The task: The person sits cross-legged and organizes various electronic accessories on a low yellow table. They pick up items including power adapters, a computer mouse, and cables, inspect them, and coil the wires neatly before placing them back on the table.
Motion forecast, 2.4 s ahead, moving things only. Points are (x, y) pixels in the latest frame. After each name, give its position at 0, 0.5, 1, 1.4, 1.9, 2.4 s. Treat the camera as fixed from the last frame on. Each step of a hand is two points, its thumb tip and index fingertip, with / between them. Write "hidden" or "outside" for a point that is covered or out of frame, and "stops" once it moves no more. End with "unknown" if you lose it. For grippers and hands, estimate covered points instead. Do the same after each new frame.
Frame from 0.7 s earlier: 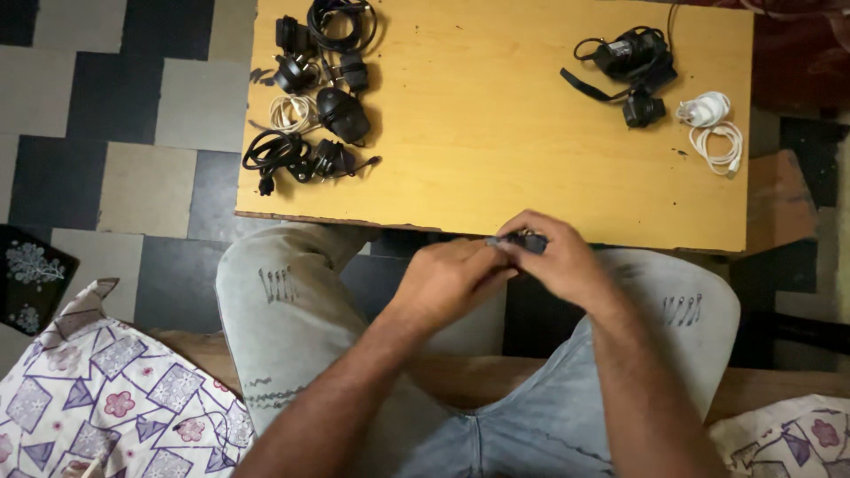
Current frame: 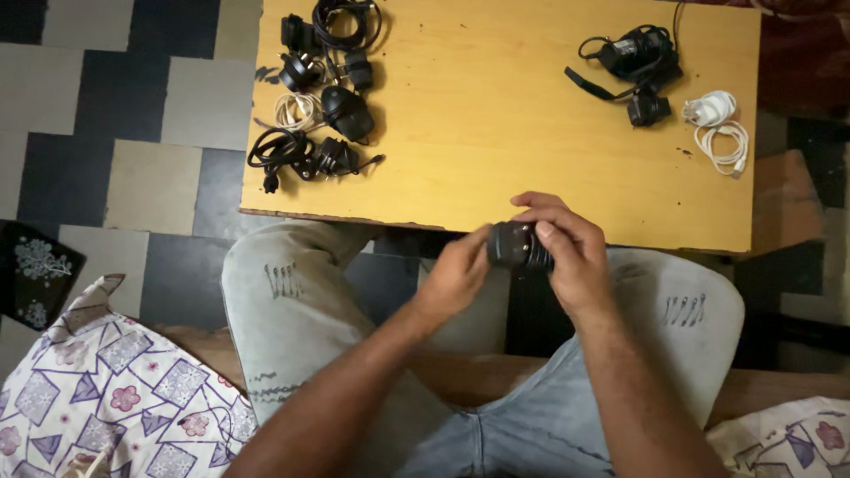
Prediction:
black power adapter with cable: (519, 246) (534, 239) (511, 262) (522, 238) (524, 238) (500, 273)
left hand: (491, 245)/(502, 234) (525, 282)/(523, 266) (492, 235)/(489, 244) (505, 260)/(498, 268) (513, 267)/(507, 273) (505, 293)/(497, 272)
right hand: (539, 231)/(521, 225) (535, 218)/(539, 214) (530, 240)/(525, 233) (548, 209)/(534, 207) (545, 210)/(530, 211) (502, 265)/(494, 252)

